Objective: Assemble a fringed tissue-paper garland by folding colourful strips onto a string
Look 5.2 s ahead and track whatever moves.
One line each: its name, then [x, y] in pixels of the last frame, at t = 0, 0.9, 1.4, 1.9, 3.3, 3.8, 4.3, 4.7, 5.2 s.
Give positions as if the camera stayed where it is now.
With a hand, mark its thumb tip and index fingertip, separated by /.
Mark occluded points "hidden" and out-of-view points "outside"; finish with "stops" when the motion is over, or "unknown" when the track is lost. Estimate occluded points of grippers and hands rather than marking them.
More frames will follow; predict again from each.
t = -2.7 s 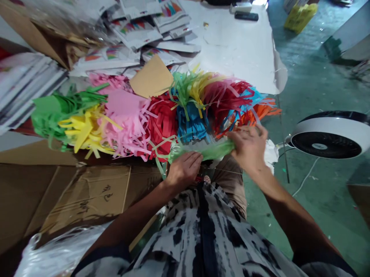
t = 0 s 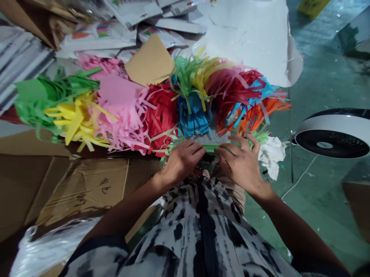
light green tissue tassel: [210, 148] [204, 146] [203, 148] [202, 147] [199, 145] [201, 145] [204, 150] [198, 159] [197, 186]
left hand: [202, 154]/[208, 151] [191, 147]/[189, 147] [192, 144]/[191, 142] [181, 153]/[190, 150] [187, 143]/[185, 144] [188, 151]/[197, 148] [183, 158]/[191, 154] [193, 172]/[199, 169] [208, 182]/[199, 181]
right hand: [221, 154]/[215, 151] [218, 147]/[219, 149] [217, 147]/[217, 145] [226, 153]/[217, 147] [213, 142]/[214, 145] [215, 146]/[207, 145] [221, 156]/[216, 148] [207, 161]/[201, 162] [215, 166]/[207, 172]

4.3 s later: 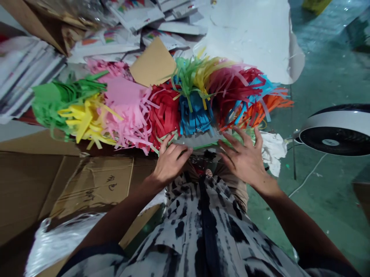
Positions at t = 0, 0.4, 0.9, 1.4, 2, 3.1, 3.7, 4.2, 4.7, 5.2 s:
light green tissue tassel: [205, 147] [199, 156] [198, 180] [206, 166] [205, 134] [210, 156] [186, 147] [188, 142] [191, 147] [197, 151]
left hand: [185, 155]/[193, 152] [195, 168]/[200, 165] [207, 175]/[199, 175] [213, 155]/[205, 154] [211, 89]/[188, 96] [229, 136]/[217, 137] [192, 131]/[191, 130] [191, 129]/[189, 132] [190, 129]/[189, 132] [202, 136]/[200, 137]
right hand: [222, 153]/[217, 145] [208, 157]/[202, 159] [215, 160]/[207, 166] [210, 144]/[208, 147] [226, 137]/[219, 123] [225, 120]/[226, 129] [218, 53]/[220, 54] unknown

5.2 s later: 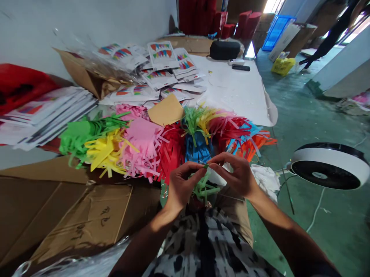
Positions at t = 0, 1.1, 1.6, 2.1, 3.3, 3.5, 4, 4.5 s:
light green tissue tassel: [203, 183] [211, 188] [217, 192] [218, 203] [156, 93] [188, 112] [187, 123] [187, 123]
left hand: [207, 170]/[205, 170] [220, 181]/[218, 179] [225, 183]/[221, 181] [226, 194]/[224, 196] [169, 112]/[174, 106] [186, 131]/[192, 131] [160, 118]/[163, 113] [159, 107]/[156, 104]
right hand: [210, 166]/[208, 165] [226, 176]/[224, 179] [229, 180]/[226, 178] [234, 184]/[232, 189] [221, 181]/[216, 180] [220, 181]/[215, 181] stops

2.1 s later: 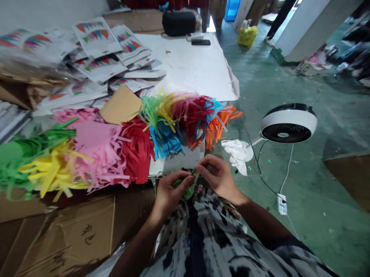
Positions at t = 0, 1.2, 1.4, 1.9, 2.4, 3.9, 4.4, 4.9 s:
light green tissue tassel: [188, 188] [71, 86] [142, 103] [148, 117] stops
tan cardboard sheet: [121, 105] [121, 105] [121, 105] [121, 105] [123, 108] [102, 93] [115, 109] [115, 109]
left hand: [194, 177]/[193, 179] [88, 106]/[89, 97] [142, 124]/[149, 124] [110, 117]/[113, 110] [110, 104]/[105, 101] [65, 86]/[60, 81] [86, 100]/[77, 96] [156, 131]/[162, 129]
right hand: [197, 166]/[198, 171] [190, 166]/[187, 167] stops

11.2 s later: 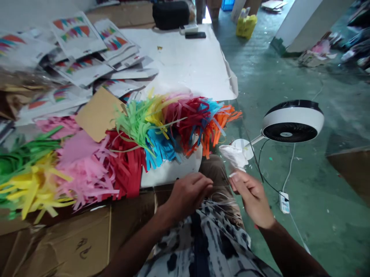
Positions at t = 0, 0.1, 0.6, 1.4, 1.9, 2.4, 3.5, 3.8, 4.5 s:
white string: [221, 202] [222, 200] [223, 191] [230, 204] [232, 213] [218, 209] [216, 208] [216, 205] [216, 196]
orange tissue tassel: hidden hidden [220, 123] [248, 120] [212, 171] [205, 183] [206, 177] [206, 175] [197, 178]
left hand: [210, 187]/[212, 187] [211, 165]/[211, 167] [216, 131]/[220, 130] [209, 127]/[214, 118] [220, 137]/[230, 130] [209, 171]/[213, 165] [206, 171]/[209, 166] [203, 167]/[208, 164] [204, 167]/[201, 167]
right hand: [232, 177]/[236, 195] [235, 163]/[242, 179] [217, 137]/[219, 137] [289, 141]/[286, 150] [229, 175]/[236, 182] [216, 171]/[220, 175] [212, 167]/[215, 172] [208, 166]/[214, 172] [206, 163]/[210, 167]

